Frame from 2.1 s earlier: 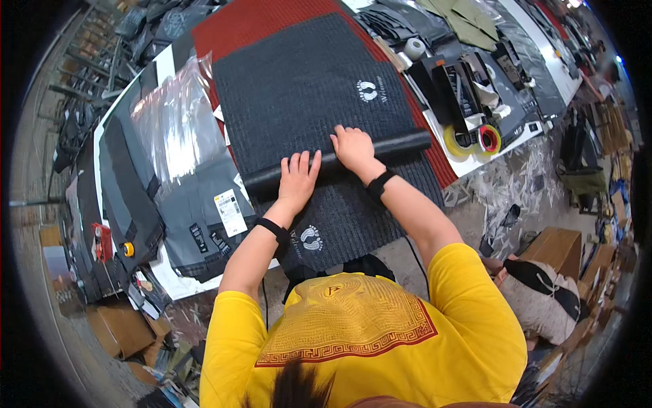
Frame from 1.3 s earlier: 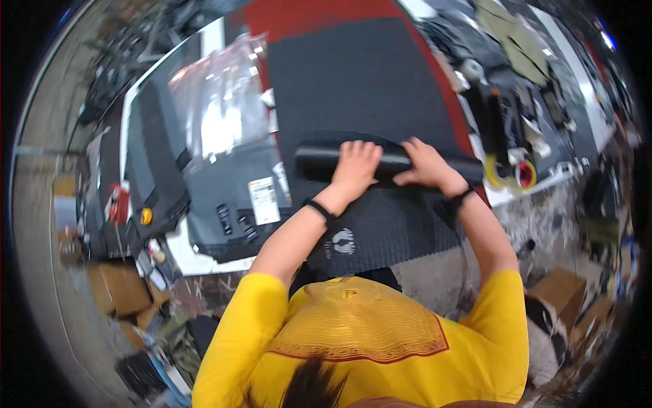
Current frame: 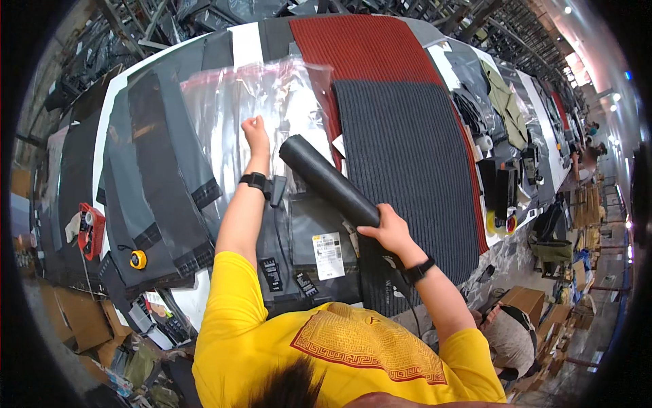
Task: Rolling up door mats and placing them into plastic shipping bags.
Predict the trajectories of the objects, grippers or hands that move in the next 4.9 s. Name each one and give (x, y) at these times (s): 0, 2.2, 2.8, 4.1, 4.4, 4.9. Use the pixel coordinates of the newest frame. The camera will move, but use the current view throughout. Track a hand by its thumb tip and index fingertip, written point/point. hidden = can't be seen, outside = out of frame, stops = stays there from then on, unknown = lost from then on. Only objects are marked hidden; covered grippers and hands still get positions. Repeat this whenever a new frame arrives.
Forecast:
dark grey ribbed welcome mat: (334, 186) (422, 252) (409, 245) (433, 264) (427, 246) (395, 283)
clear plastic bag: (267, 128) (428, 216) (437, 214) (449, 253) (444, 248) (406, 300)
left hand: (257, 116)/(254, 120) (358, 271)/(358, 272) (369, 234)/(372, 234) (390, 247)/(403, 224) (397, 253)/(389, 250) (397, 284)/(395, 272)
right hand: (361, 229)/(378, 212) (421, 268)/(438, 249) (416, 248)/(423, 239) (410, 275)/(426, 248) (419, 256)/(436, 234) (408, 311)/(396, 293)

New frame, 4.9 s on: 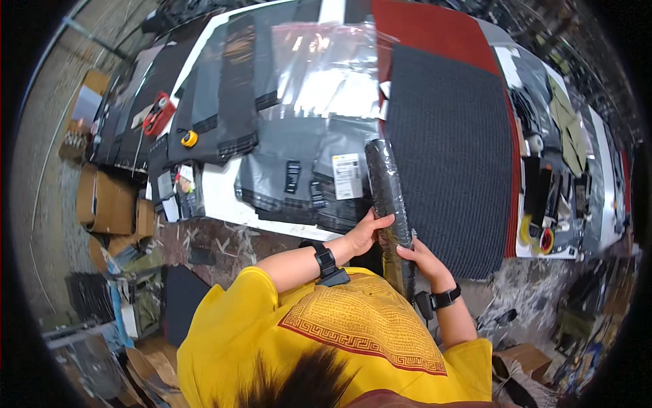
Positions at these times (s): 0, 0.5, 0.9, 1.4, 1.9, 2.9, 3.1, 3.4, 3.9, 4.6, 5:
dark grey ribbed welcome mat: (391, 216) (291, 186) (269, 191) (278, 188) (372, 215) hidden hidden hidden hidden hidden hidden
clear plastic bag: (391, 216) (291, 186) (269, 191) (278, 188) (372, 215) hidden hidden hidden hidden hidden hidden
long grey shipping bag: (237, 87) (220, 91) (224, 83) (235, 84) (422, 112) (439, 178) (441, 181) (423, 185) (419, 191) (421, 192) (424, 197)
left hand: (392, 215)/(395, 206) (239, 144)/(240, 132) (242, 134)/(244, 133) (254, 148)/(256, 152) (382, 187)/(381, 195) (356, 238)/(349, 234) (360, 244)/(353, 250) (365, 270)/(365, 268) (365, 260)/(366, 257) (380, 271)/(386, 270) (305, 257)/(307, 255)
right hand: (397, 248)/(392, 233) (295, 216)/(313, 194) (265, 197)/(285, 194) (286, 173)/(277, 184) (405, 183)/(394, 183) (380, 265)/(382, 266) (389, 262)/(391, 262) (383, 264)/(381, 264) (379, 261)/(383, 261) (383, 270)/(381, 268) (392, 281)/(391, 278)

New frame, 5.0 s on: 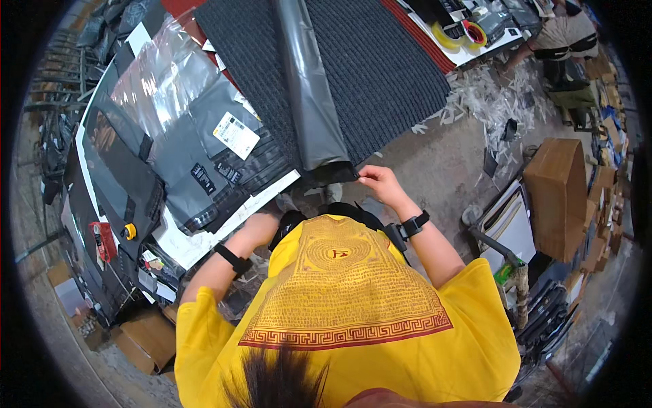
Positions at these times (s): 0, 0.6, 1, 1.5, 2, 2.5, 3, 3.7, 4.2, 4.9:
long grey shipping bag: (311, 87) (320, 21) (317, 31) (333, 55) (339, 63) (339, 63) (339, 63) (341, 49) (322, 80) hidden
white shipping label: (236, 136) (236, 136) (236, 136) (241, 132) (218, 139) (286, 122) (343, 156) (363, 91) (351, 130) hidden
left hand: (274, 226)/(275, 222) (341, 96)/(351, 65) (276, 164)/(278, 148) (252, 146)/(237, 155) (236, 152)/(247, 154) (299, 142)/(308, 130) (313, 129)/(320, 135) (363, 77)/(355, 52) (335, 79)/(296, 70) (214, 174)/(212, 172)
right hand: (360, 181)/(358, 179) (376, 63)/(377, 60) (323, 71)/(348, 45) (344, 115)/(369, 85) (323, 153)/(317, 133) (322, 153)/(317, 152) (360, 161)/(358, 163) (347, 129)/(370, 96) (357, 178)/(366, 171) (277, 154)/(268, 144)

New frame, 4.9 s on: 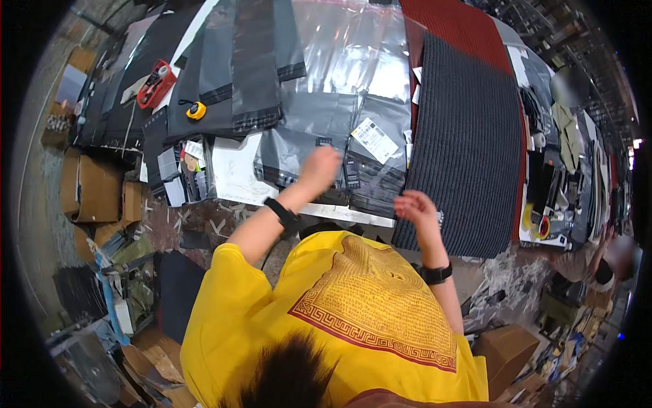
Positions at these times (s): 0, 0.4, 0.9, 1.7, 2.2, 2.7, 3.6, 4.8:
dark grey ribbed welcome mat: (467, 148) (467, 148) (467, 148) (454, 154) (451, 169) (448, 177) (447, 193) (456, 177)
left hand: (339, 164)/(338, 161) (337, 181)/(341, 157) (374, 167)/(383, 157) (424, 227)/(431, 212) (430, 208)/(434, 200) (436, 195)/(444, 184) (437, 193)/(452, 174) (455, 178)/(467, 159)
right hand: (406, 206)/(404, 192) (417, 234)/(417, 224) (458, 258)/(465, 234) (475, 234)/(481, 220) (479, 213)/(487, 207) (476, 188)/(480, 177) (467, 205)/(474, 185) (475, 193)/(485, 174)

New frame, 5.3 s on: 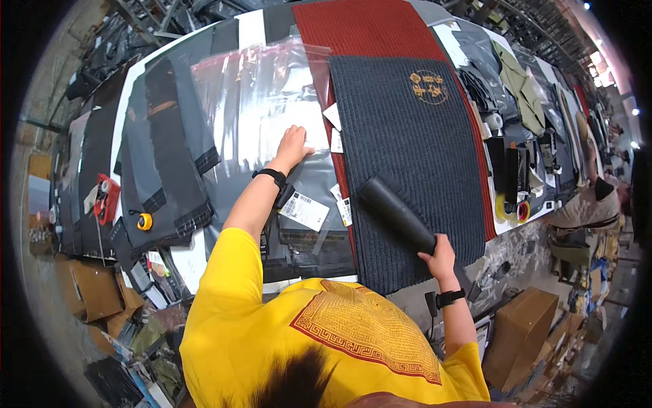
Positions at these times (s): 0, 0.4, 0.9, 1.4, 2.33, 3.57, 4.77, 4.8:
dark grey ribbed welcome mat: (410, 227) (393, 213) (385, 213) (365, 192) (340, 150) (465, 258) (393, 223) (395, 225)
clear plastic bag: (265, 107) (265, 107) (265, 107) (265, 107) (259, 103) (378, 141) (416, 179) (416, 179)
left hand: (309, 144)/(305, 139) (313, 142)/(310, 142) (313, 158)/(313, 156) (309, 132)/(300, 137) (249, 74)/(254, 76) (427, 211)/(434, 205) (339, 233)/(343, 238) (339, 230)/(344, 236)
right hand: (423, 253)/(437, 235) (401, 247)/(417, 229) (394, 250)/(410, 235) (372, 223)/(387, 208) (337, 149)/(345, 153) (461, 268)/(468, 263) (397, 238)/(407, 220) (399, 242)/(411, 223)

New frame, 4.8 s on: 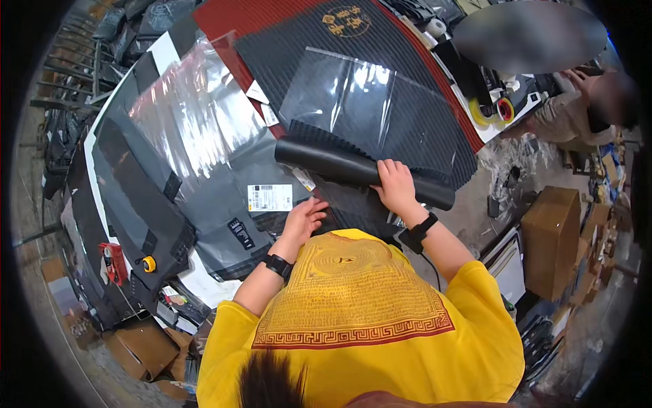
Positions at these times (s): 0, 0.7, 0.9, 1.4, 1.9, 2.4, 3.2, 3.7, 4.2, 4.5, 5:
dark grey ribbed welcome mat: (364, 171) (379, 147) (392, 144) (390, 119) (347, 139) (283, 210) (234, 248) (251, 222) (355, 231) hidden hidden
clear plastic bag: (367, 117) (388, 118) (395, 118) (393, 109) (348, 138) (284, 209) (235, 248) (251, 223) (355, 232) hidden hidden
long grey shipping bag: (146, 204) (146, 204) (146, 204) (146, 204) (146, 204) (146, 204) (132, 207) (154, 201) (372, 136) (373, 202) (385, 146)
left hand: (311, 197)/(319, 201) (328, 150)/(350, 117) (320, 144)/(344, 112) (325, 78)/(306, 61) (351, 141)/(359, 145) (289, 226)/(294, 209) (191, 233)/(191, 226) (252, 242)/(257, 244) (344, 210)/(349, 216) (324, 291)/(320, 288) (342, 233)/(336, 235)
right hand: (375, 186)/(379, 163) (370, 199)/(373, 174) (431, 176)/(448, 148) (415, 136)/(421, 116) (382, 167)/(381, 141) (312, 230)/(308, 220) (226, 240)/(235, 249) (237, 217)/(246, 200) (379, 193)/(384, 192) (368, 292)/(374, 290) (384, 224)/(383, 227)

